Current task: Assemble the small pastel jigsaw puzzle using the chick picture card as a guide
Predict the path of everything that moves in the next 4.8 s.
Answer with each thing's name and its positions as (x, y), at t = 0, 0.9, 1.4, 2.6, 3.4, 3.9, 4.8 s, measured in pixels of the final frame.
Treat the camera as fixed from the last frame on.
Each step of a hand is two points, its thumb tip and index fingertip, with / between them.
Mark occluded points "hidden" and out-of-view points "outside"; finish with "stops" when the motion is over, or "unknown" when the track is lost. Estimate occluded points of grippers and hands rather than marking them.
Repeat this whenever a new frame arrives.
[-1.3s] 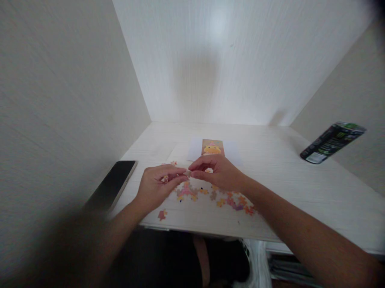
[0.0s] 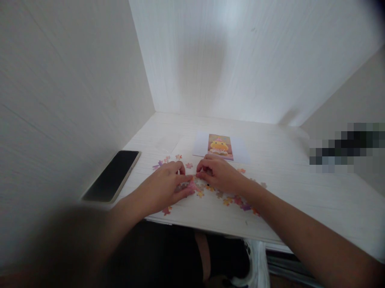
grey-tan puzzle piece: (196, 177) (199, 176) (199, 175) (199, 174) (199, 175) (200, 174) (199, 167)
left hand: (194, 190)/(193, 184) (173, 167)/(173, 159) (186, 181)/(188, 176) (194, 187)/(193, 182) (193, 193)/(197, 188) stops
right hand: (198, 174)/(199, 174) (220, 144)/(219, 147) (203, 174)/(199, 173) (199, 178)/(200, 175) (200, 176)/(200, 176) (202, 176)/(202, 176) (205, 169)/(203, 167)

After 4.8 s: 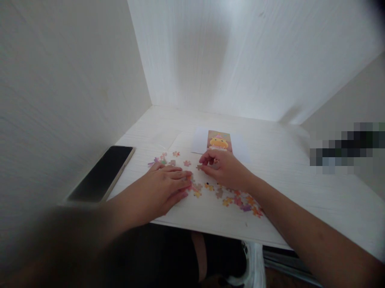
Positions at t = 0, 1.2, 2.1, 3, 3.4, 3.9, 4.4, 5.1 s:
left hand: (188, 192)/(195, 186) (161, 168)/(164, 168) (159, 167)/(162, 165) (158, 165)/(164, 159) (153, 170)/(159, 157) (154, 169)/(160, 158) (164, 174)/(167, 168) (166, 174)/(166, 174)
right hand: (203, 167)/(202, 166) (231, 137)/(230, 141) (249, 128)/(248, 135) (243, 132)/(244, 138) stops

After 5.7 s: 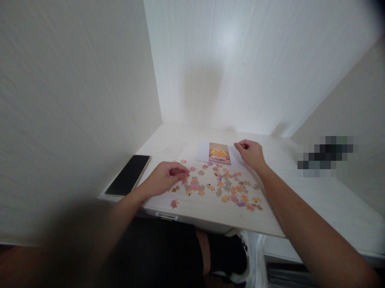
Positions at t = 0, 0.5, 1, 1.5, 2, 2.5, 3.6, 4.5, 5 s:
yellow puzzle piece: (187, 172) (187, 169) (201, 171) (200, 177) (200, 176) (203, 173) (201, 176) (199, 172) (189, 164)
left hand: (188, 175)/(189, 175) (190, 170)/(188, 169) (203, 174)/(198, 176) (199, 182)/(198, 181) (199, 180)/(203, 178) (201, 178)/(203, 173) (199, 180)/(203, 178) (196, 175)/(201, 172) (187, 168)/(190, 164)
right hand: (236, 144)/(237, 148) (226, 146)/(227, 149) (203, 177)/(201, 177) (202, 179)/(203, 185) (202, 179)/(201, 184) (204, 184)/(202, 185) (202, 184)/(200, 187) (202, 178)/(203, 181) (209, 159)/(212, 167)

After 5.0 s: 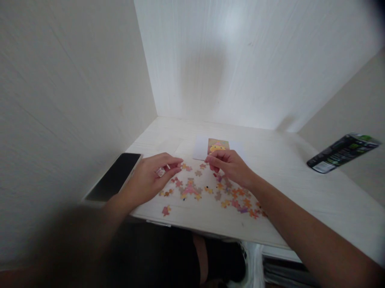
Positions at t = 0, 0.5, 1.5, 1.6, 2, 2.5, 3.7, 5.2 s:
yellow puzzle piece: (183, 166) (175, 163) (172, 199) (172, 199) (171, 201) (171, 202) (170, 203) (168, 206)
left hand: (180, 170)/(184, 165) (173, 167)/(177, 163) (170, 203)/(170, 210) (169, 202)/(168, 208) (169, 205)/(170, 211) (169, 209)/(169, 213) (169, 215)/(176, 211) (165, 214)/(168, 207)
right hand: (207, 159)/(210, 168) (232, 137)/(230, 146) (232, 139)/(230, 147) stops

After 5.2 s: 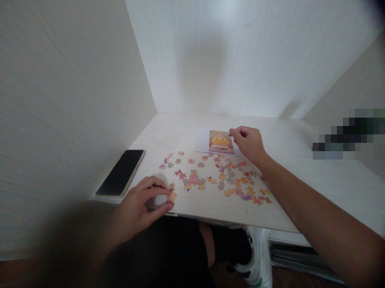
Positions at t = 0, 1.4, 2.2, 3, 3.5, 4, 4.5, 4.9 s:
yellow puzzle piece: (172, 196) (179, 195) hidden (197, 180) (200, 162) (203, 159) (201, 160) (201, 165)
left hand: (170, 204)/(172, 198) (177, 198)/(179, 193) (175, 192)/(173, 195) (189, 188)/(194, 188) (185, 176)/(187, 165) (169, 193)/(176, 197) (172, 195)/(177, 195) (172, 196)/(174, 200)
right hand: (231, 131)/(232, 139) (225, 133)/(225, 141) (223, 136)/(223, 144) (200, 182)/(198, 186) (202, 165)/(201, 166) (206, 161)/(207, 161) (204, 163)/(202, 161) (204, 167)/(202, 164)

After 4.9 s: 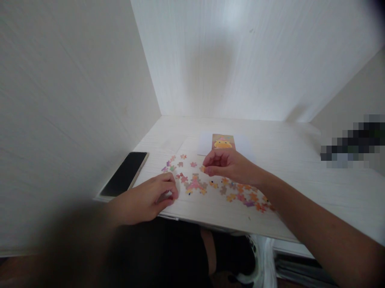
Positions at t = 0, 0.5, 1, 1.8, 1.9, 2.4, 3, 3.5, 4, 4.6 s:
yellow puzzle piece: (203, 169) (200, 174) (194, 177) (194, 178) (195, 178) (194, 177) (193, 177) (194, 176) (176, 199) (177, 200)
pink and orange puzzle piece: (174, 197) (181, 188) (191, 179) (192, 179) (192, 179) (191, 178) (191, 178) (192, 177) (181, 201) (182, 204)
left hand: (173, 199)/(175, 204) (180, 191)/(181, 192) (195, 183)/(196, 177) (194, 184)/(194, 175) (193, 183)/(194, 174) (195, 181)/(192, 174) (195, 182)/(192, 175) (196, 182)/(192, 177) (178, 197)/(178, 197) (169, 209)/(174, 198)
right hand: (206, 172)/(204, 168) (202, 178)/(202, 175) (197, 183)/(196, 180) (197, 182)/(198, 178) (197, 181)/(198, 177) (195, 183)/(197, 178) (195, 182)/(197, 178) (195, 182)/(196, 177) (213, 146)/(215, 152) (224, 137)/(225, 144)

